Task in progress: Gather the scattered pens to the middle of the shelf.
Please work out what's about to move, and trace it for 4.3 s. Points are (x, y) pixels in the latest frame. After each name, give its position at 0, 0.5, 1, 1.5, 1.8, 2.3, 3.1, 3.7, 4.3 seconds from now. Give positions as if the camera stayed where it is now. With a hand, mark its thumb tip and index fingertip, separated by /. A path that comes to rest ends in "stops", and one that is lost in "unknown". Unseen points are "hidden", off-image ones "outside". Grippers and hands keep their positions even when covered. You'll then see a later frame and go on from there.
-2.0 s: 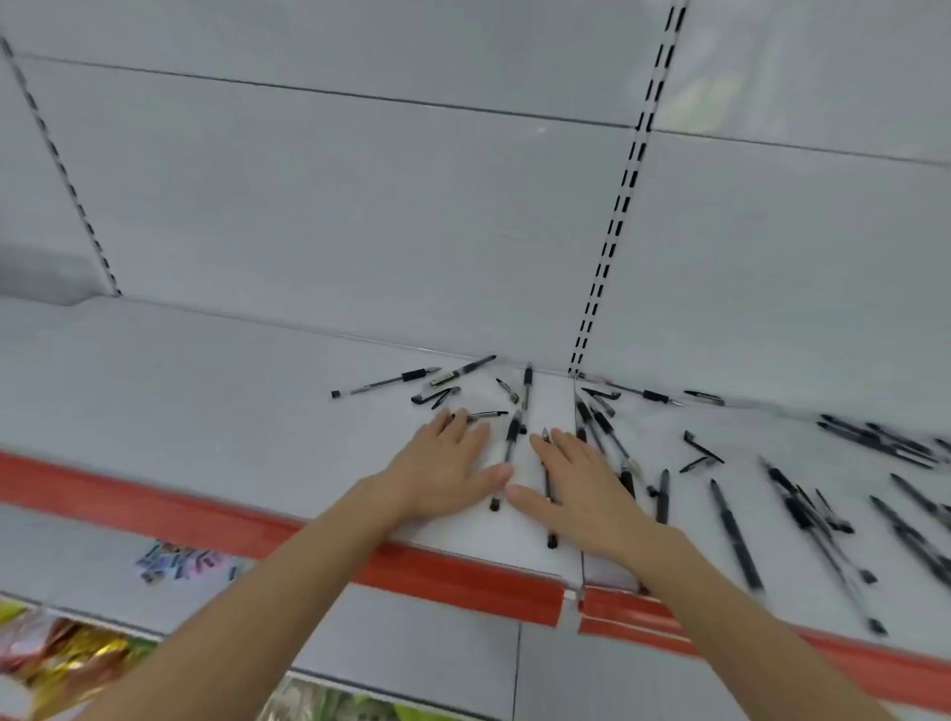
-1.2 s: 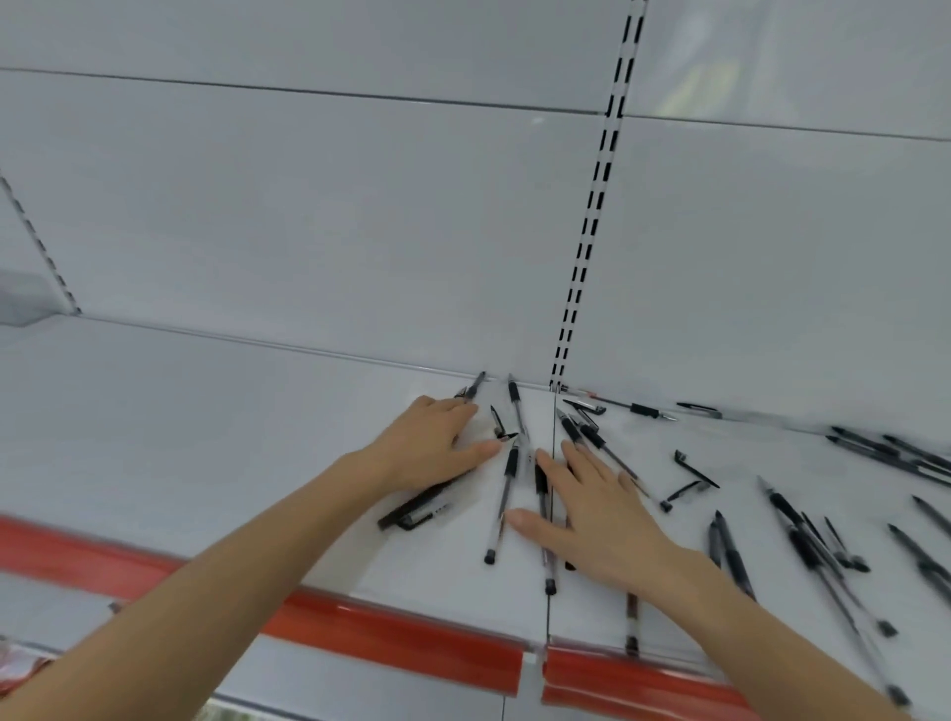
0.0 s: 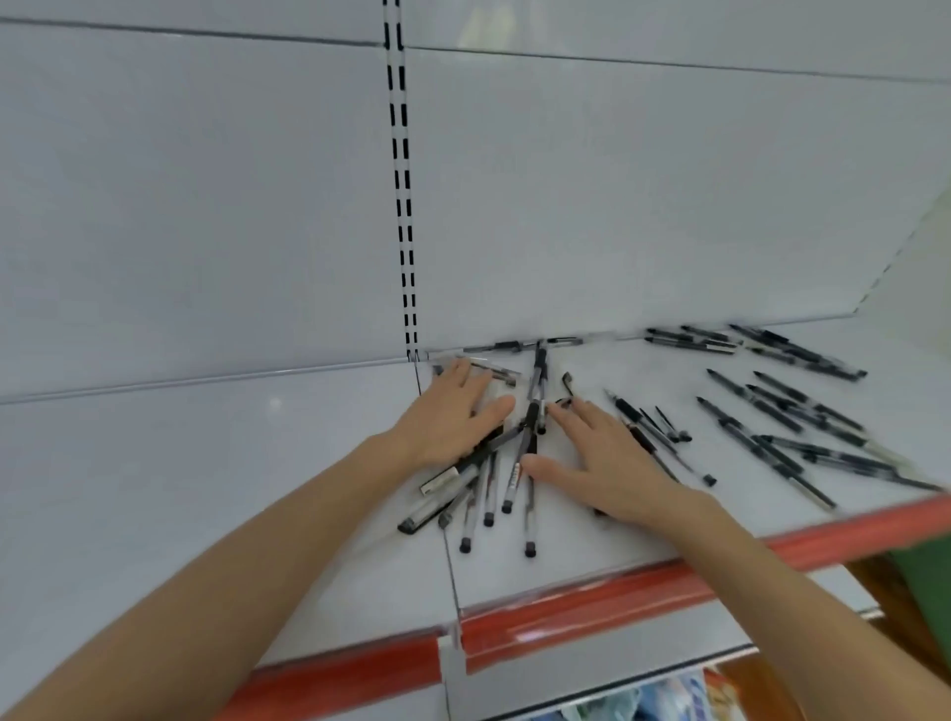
bunch of black pens and caps: (502, 453) (548, 432) (601, 437) (609, 432) (609, 424) (602, 423) (613, 432) (626, 426) (642, 415)
left hand: (509, 399)/(486, 362) (569, 470)/(513, 396) (600, 509)/(520, 428) (550, 380)/(476, 351) (605, 376)/(541, 347) (559, 350)/(497, 343) (586, 419)/(526, 367) (640, 394)/(583, 360) (650, 394)/(583, 367)
right hand: (521, 456)/(544, 393) (584, 447)/(598, 397) (651, 479)/(630, 409) (657, 446)/(638, 382) (626, 441)/(618, 380) (645, 417)/(637, 378) (678, 430)/(664, 375) (648, 402)/(643, 359) (663, 412)/(648, 365)

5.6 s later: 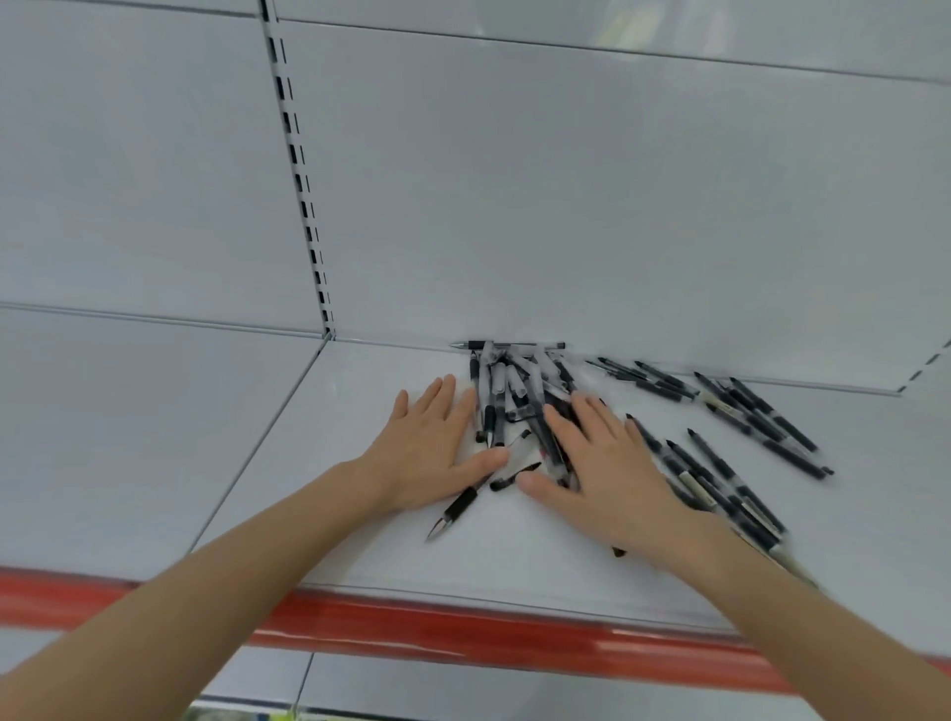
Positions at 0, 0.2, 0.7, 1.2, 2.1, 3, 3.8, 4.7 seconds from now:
bunch of black pens and caps: (535, 416) (555, 421) (614, 435) (642, 436) (609, 427) (616, 432) (651, 450) (641, 438)
clear pen with black grip: (508, 345) (508, 345) (508, 345) (508, 345) (516, 344) hidden hidden (623, 364)
left hand: (503, 454)/(475, 384) (548, 458)/(508, 375) (605, 415)/(543, 358) (633, 419)/(590, 362) (530, 365)/(505, 339) (528, 379)/(493, 353) (661, 474)/(634, 383) (646, 521)/(626, 405)
right hand: (516, 473)/(540, 396) (568, 489)/(598, 413) (679, 529)/(686, 442) (669, 412)/(673, 390) (656, 421)/(671, 382) (676, 409)/(686, 385) (684, 475)/(685, 394) (673, 551)/(659, 422)

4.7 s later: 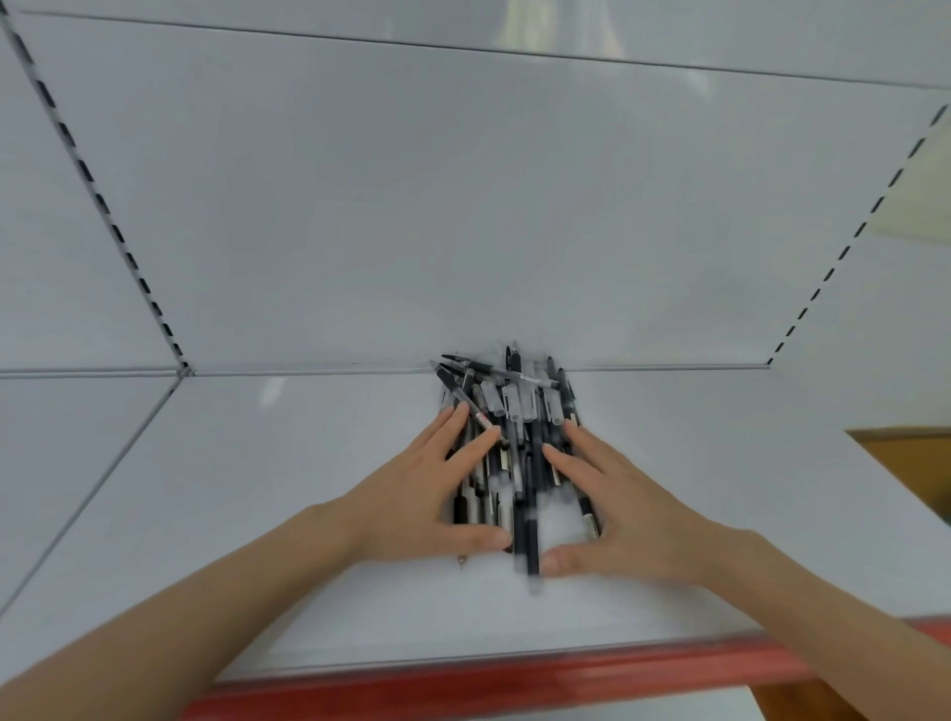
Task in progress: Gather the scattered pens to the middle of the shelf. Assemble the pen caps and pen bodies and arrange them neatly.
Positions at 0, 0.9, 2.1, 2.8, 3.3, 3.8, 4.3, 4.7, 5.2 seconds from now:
bunch of black pens and caps: (513, 449) (513, 437) (528, 428) (511, 432) stops
clear pen with black grip: (498, 370) (510, 366) (526, 366) (510, 364) (528, 347) (594, 378) (619, 391) (603, 371) (550, 382)
clear pen cap with black clip: hidden hidden hidden hidden hidden hidden (487, 361) (475, 308) (477, 316)
left hand: (512, 540)/(500, 414) (528, 502)/(491, 382) (530, 449)/(484, 381) (467, 422)/(454, 389) (432, 417)/(442, 412) (472, 374)/(466, 375) (487, 367)/(479, 368) (477, 300)/(474, 272) (473, 302)/(477, 283)
right hand: (537, 569)/(535, 427) (517, 486)/(547, 386) (576, 440)/(565, 391) (541, 355)/(534, 359) (544, 351)/(536, 352) (598, 396)/(597, 399) (616, 403)/(619, 416) (602, 395)/(586, 391) (548, 395)/(531, 401)

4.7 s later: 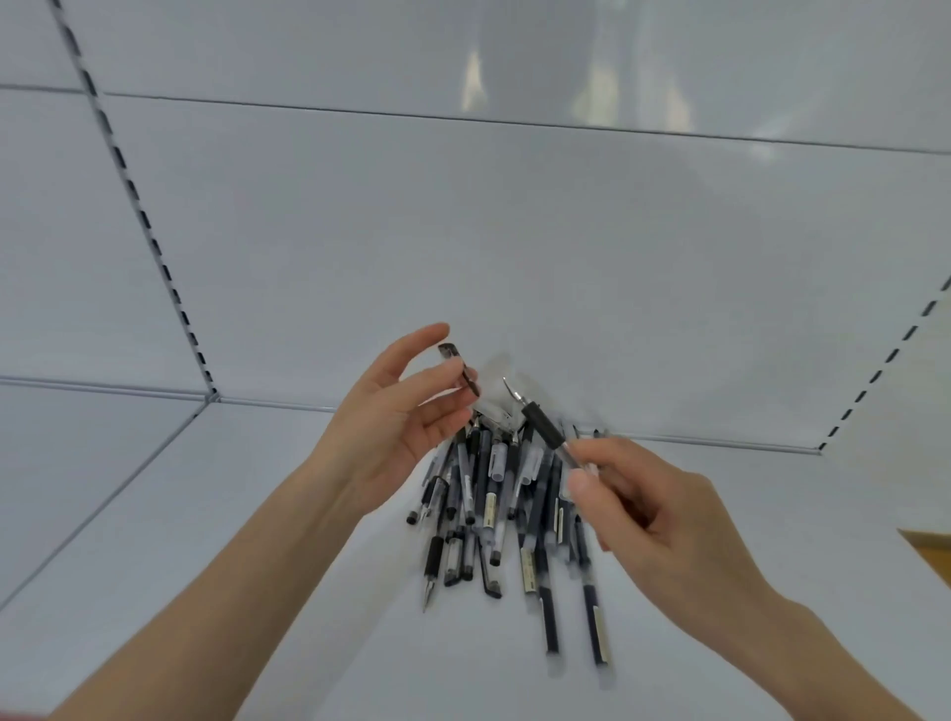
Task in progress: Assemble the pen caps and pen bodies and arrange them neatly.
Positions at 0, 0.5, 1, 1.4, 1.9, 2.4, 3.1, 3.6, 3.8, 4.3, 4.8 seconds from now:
clear pen with black grip: (566, 455) (503, 461) (496, 466) (317, 530) (309, 545) hidden hidden (327, 551) stops
clear pen with black grip: hidden hidden hidden hidden hidden (604, 461) (592, 466) (514, 432) (504, 448) (506, 456) (441, 484)
clear pen cap with black clip: (459, 369) (452, 379) (466, 396) (358, 452) (352, 472) hidden hidden hidden hidden hidden (371, 477)
clear pen cap with black clip: hidden hidden hidden hidden hidden (482, 421) (497, 387) (430, 376) (431, 395) (452, 398) (402, 410)
left hand: (461, 361)/(462, 332) (449, 365)/(454, 346) (461, 386)/(464, 364) (372, 422)/(374, 412) (355, 444)/(351, 433) (484, 413)/(482, 409) (493, 358)/(494, 366) (427, 362)/(449, 363) (433, 371)/(434, 379) (448, 378)/(457, 365) (404, 384)/(414, 376)
right hand: (566, 481)/(550, 474) (510, 473)/(490, 478) (504, 465)/(489, 480) (523, 455)/(524, 472) (456, 466)/(486, 480) (599, 480)/(602, 487) (594, 483)/(589, 479) (523, 448)/(522, 471) (515, 462)/(512, 481) (504, 464)/(507, 491) (471, 463)/(467, 496)

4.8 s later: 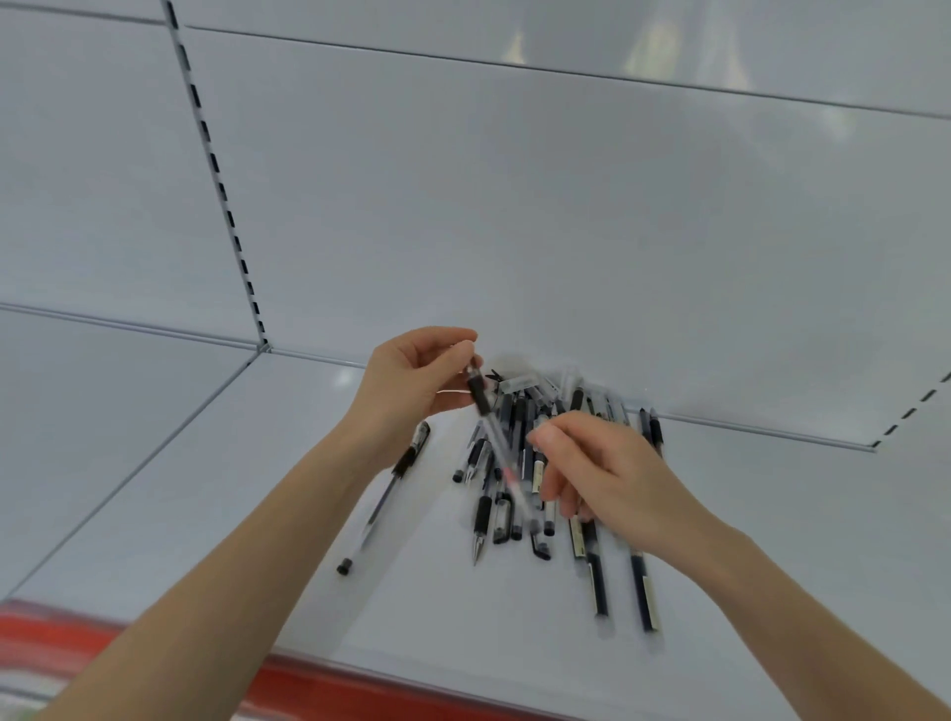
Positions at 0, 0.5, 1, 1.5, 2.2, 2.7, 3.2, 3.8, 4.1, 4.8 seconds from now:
clear pen with black grip: (501, 446) (355, 482) stops
clear pen with black grip: hidden hidden hidden (622, 462) (670, 513) (654, 461) (641, 436) (627, 449) (603, 456) (581, 432)
clear pen cap with black clip: (473, 369) (391, 422) hidden hidden (404, 417) (404, 417) hidden hidden hidden hidden
clear pen cap with black clip: hidden hidden hidden hidden hidden (574, 392) (548, 368) (545, 361) (543, 388) (547, 359)
left hand: (467, 345)/(478, 338) (396, 397)/(390, 389) (412, 390)/(408, 385) (474, 385)/(474, 380) (577, 443)/(565, 450) (576, 382)/(583, 371) (541, 358)/(572, 345) (527, 359)/(538, 349) (545, 363)/(537, 358) (534, 342)/(543, 327)
right hand: (535, 427)/(529, 459) (518, 445)/(530, 433) (538, 459)/(551, 446) (615, 447)/(611, 455) (663, 491)/(661, 493) (649, 459)/(646, 462) (630, 435)/(633, 456) (614, 450)/(612, 476) (589, 453)/(594, 485) (565, 422)/(568, 461)

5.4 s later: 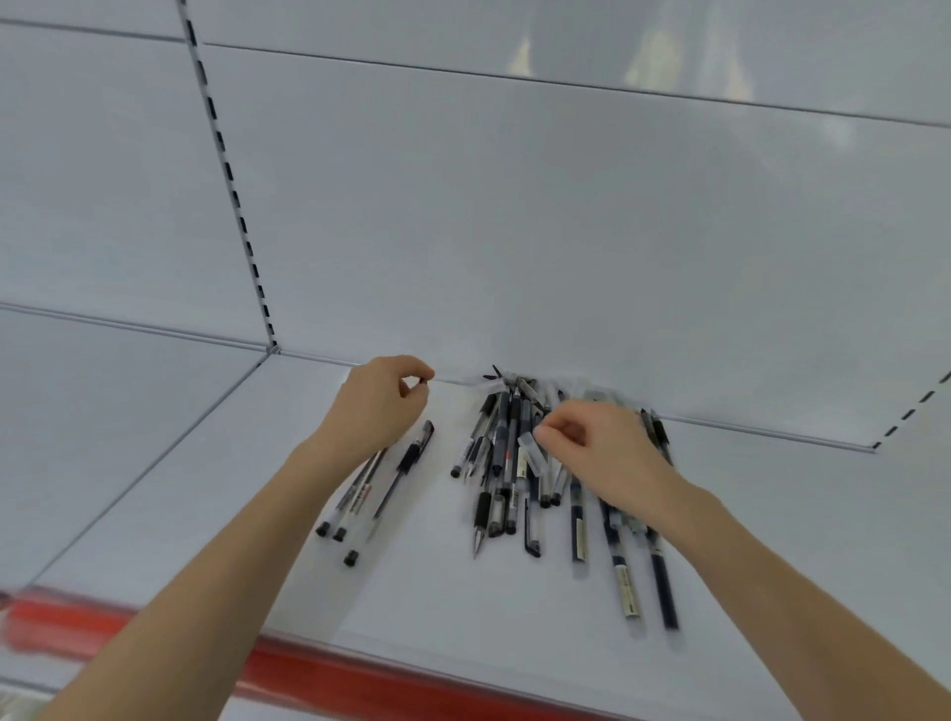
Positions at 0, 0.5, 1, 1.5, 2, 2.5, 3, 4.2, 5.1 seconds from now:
clear pen with black grip: (364, 485) (377, 495) (373, 492) (370, 492) hidden hidden hidden hidden (398, 431)
clear pen with black grip: hidden hidden hidden (506, 417) (665, 457) (666, 480) (668, 431) (554, 453) (329, 485)
clear pen cap with black clip: (453, 395) (404, 415) (410, 417) (410, 416) hidden hidden hidden hidden (410, 417)
clear pen cap with black clip: hidden hidden hidden hidden hidden (539, 390) (564, 363) (516, 368) (381, 433)
left hand: (418, 376)/(433, 369) (408, 404)/(408, 388) (418, 410)/(416, 396) (421, 409)/(417, 396) (500, 378)/(501, 373) (537, 385)/(536, 387) (552, 348)/(576, 354) (512, 335)/(517, 340) (501, 515)/(472, 482)
right hand: (534, 426)/(534, 442) (470, 424)/(492, 429) (461, 449)/(492, 445) (500, 417)/(504, 440) (649, 484)/(646, 465) (645, 479)/(642, 485) (652, 437)/(639, 445) (557, 413)/(544, 454) (559, 461)/(558, 472)

